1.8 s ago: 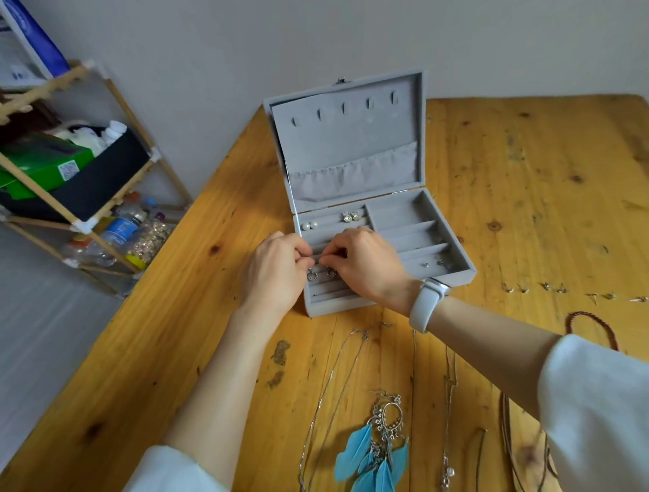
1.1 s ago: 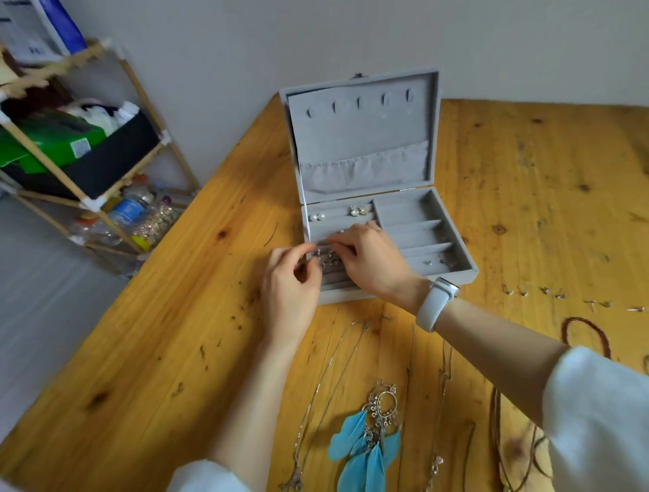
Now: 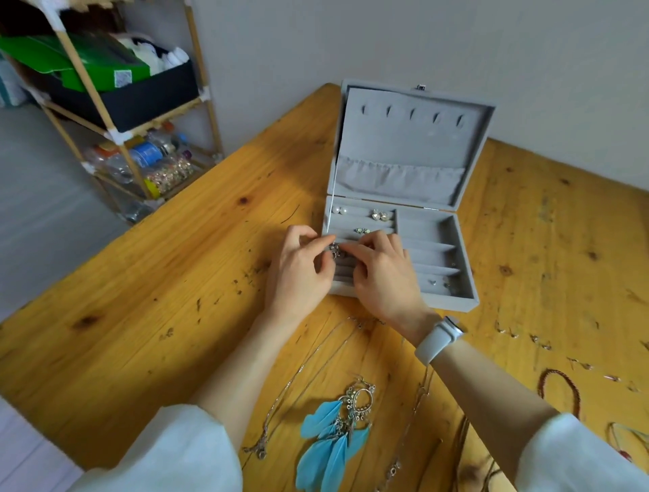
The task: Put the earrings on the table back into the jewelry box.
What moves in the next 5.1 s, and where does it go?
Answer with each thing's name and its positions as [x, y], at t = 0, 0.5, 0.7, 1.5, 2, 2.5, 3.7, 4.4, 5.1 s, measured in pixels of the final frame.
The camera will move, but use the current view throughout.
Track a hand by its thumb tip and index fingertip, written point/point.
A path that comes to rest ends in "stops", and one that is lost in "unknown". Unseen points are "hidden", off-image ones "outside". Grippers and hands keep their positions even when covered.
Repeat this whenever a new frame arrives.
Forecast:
gold petal earring: hidden outside outside outside [587, 287] hidden [369, 257] [377, 255] hidden
gold petal earring: hidden outside outside outside outside hidden [386, 264] [387, 257] hidden
left hand: [327, 252]/[334, 236] [339, 249]/[340, 228] [444, 248]/[443, 228] [644, 345]/[645, 343] [549, 275]/[582, 280] [375, 313]/[384, 316] [377, 241]/[383, 237] [365, 253]/[373, 246] [388, 266]/[393, 252]
right hand: [359, 258]/[339, 237] [409, 257]/[389, 241] [524, 279]/[496, 262] outside outside/[643, 300] [409, 327]/[391, 330] [393, 244]/[377, 245] [401, 260]/[385, 255] [436, 273]/[416, 261]

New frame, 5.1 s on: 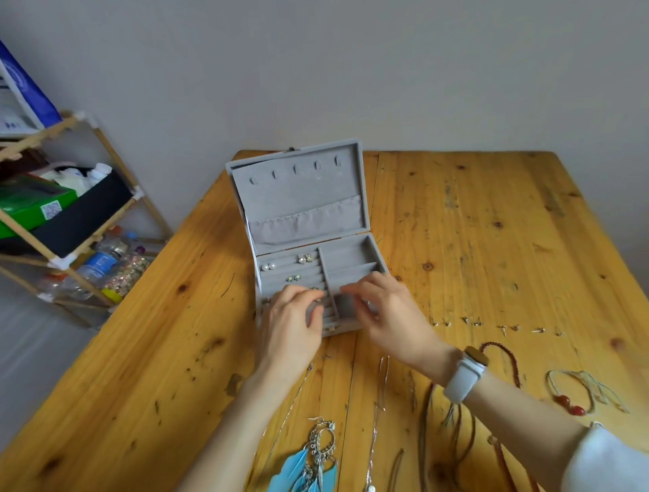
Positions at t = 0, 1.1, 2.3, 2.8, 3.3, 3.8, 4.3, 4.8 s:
tiny stud earring: [434, 324] [434, 324] [434, 324] [434, 324] [290, 313] stops
tiny stud earring: [446, 324] hidden [336, 297] [304, 301] [294, 312] stops
left hand: [317, 304]/[320, 288] [427, 328]/[431, 326] [289, 307]/[295, 310] [271, 325]/[279, 316] [273, 334]/[286, 318] [285, 335]/[286, 319] [286, 335]/[289, 315] [401, 317]/[406, 308]
right hand: [354, 298]/[339, 290] [461, 312]/[458, 309] [348, 301]/[341, 298] [310, 299]/[304, 294] [297, 304]/[292, 302] [317, 315]/[298, 307] [325, 316]/[303, 303] [481, 319]/[477, 311]

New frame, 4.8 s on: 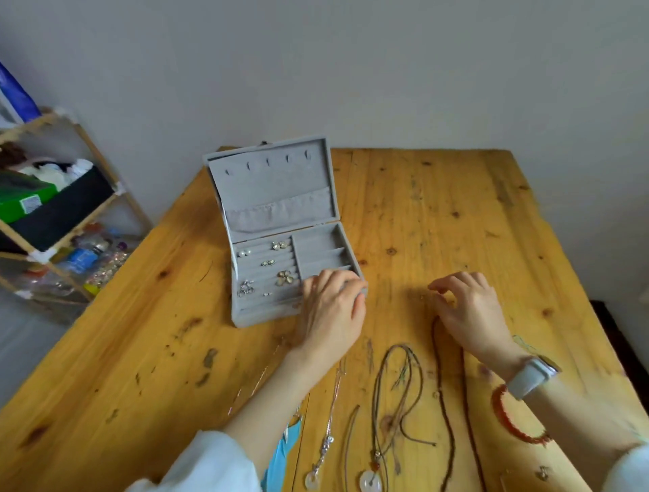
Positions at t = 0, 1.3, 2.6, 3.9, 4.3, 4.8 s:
dark silver stud earring: hidden [335, 287] [241, 310] stops
dark silver stud earring: hidden [407, 292] [273, 286] [249, 309] [251, 310] [246, 309]
left hand: [359, 293]/[365, 286] [333, 297]/[339, 293] [230, 310]/[237, 299] [244, 335]/[246, 310] [243, 336]/[245, 314] [241, 333]/[240, 311]
right hand: [433, 296]/[431, 289] [403, 289]/[399, 289] [279, 289]/[272, 290] [268, 310]/[261, 310] [277, 319]/[266, 310] [274, 321]/[262, 309]

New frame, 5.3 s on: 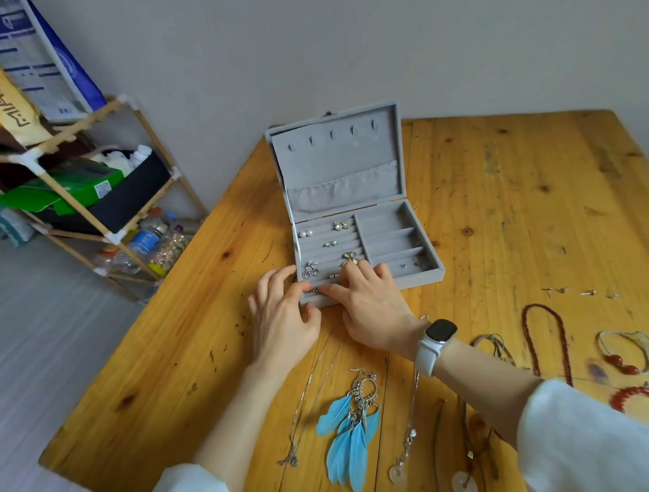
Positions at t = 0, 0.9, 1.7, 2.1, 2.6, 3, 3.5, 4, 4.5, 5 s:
small silver stud earring: [548, 290] hidden [459, 274] [332, 276] [337, 277] [338, 275] [334, 281] [336, 282] [325, 287] [326, 286]
small silver stud earring: [562, 290] hidden [519, 266] [420, 280] [421, 283] [424, 281] [417, 280] [417, 280] [400, 277] [343, 273]
left hand: [308, 311]/[309, 292] [540, 284]/[535, 263] [453, 278]/[467, 276] [328, 281]/[331, 274] [332, 280]/[333, 272] [333, 281]/[335, 269] [332, 285]/[333, 279] [336, 284]/[333, 278] [329, 298]/[323, 275] [323, 307]/[325, 289]
right hand: [345, 308]/[327, 290] [571, 281]/[559, 269] [524, 266]/[514, 265] [424, 278]/[416, 277] [422, 282]/[414, 281] [425, 280]/[419, 280] [420, 280]/[413, 278] [418, 280]/[413, 279] [403, 276]/[397, 277] [349, 270]/[339, 274]

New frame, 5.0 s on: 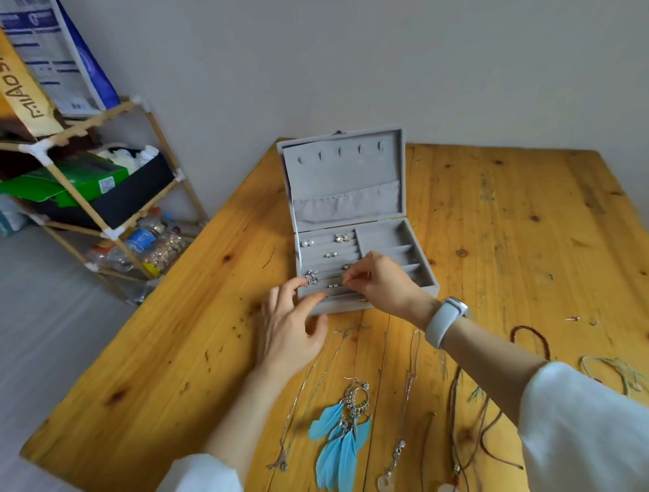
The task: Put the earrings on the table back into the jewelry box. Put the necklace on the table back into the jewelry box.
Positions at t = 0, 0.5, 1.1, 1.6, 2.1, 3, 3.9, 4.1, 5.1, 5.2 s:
small silver stud earring: [343, 283] [332, 293] stops
thin silver chain necklace: [308, 387] [308, 387] [308, 387] [308, 387] [305, 387] [326, 152] [313, 136] [317, 163] [306, 182] [307, 183]
left hand: [322, 314]/[325, 298] [322, 317]/[322, 298] [322, 320]/[327, 297] [290, 326]/[286, 300] [290, 342]/[282, 315] [328, 169]/[331, 160] [304, 227]/[305, 210] stops
right hand: [349, 280]/[340, 284] [336, 280]/[328, 284] [347, 299]/[334, 295] [344, 335]/[339, 329] [341, 328]/[333, 316] [321, 86]/[309, 78] [321, 86]/[308, 81] [320, 108]/[306, 108] [308, 142]/[299, 150] [303, 141]/[295, 149]

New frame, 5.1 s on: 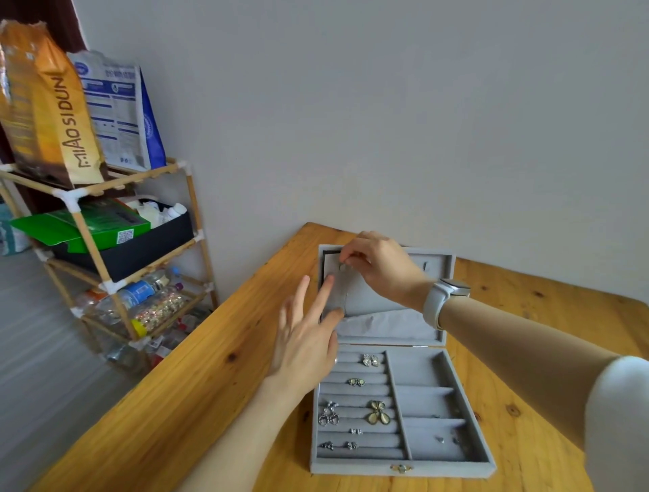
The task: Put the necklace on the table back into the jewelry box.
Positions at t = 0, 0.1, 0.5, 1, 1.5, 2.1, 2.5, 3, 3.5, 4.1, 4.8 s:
blue feather earring: outside outside outside outside outside outside outside outside outside outside [330, 360]
blue feather earring: outside outside outside outside outside outside outside outside outside outside [438, 338]
left hand: [328, 337]/[338, 322] [329, 336]/[337, 322] [330, 335]/[339, 325] [332, 352]/[336, 322] outside outside outside outside outside outside [344, 315]/[352, 305]
right hand: [352, 252]/[341, 258] [347, 250]/[337, 255] [353, 259]/[351, 261] [383, 312]/[369, 306] outside outside outside outside outside outside [437, 292]/[424, 292]

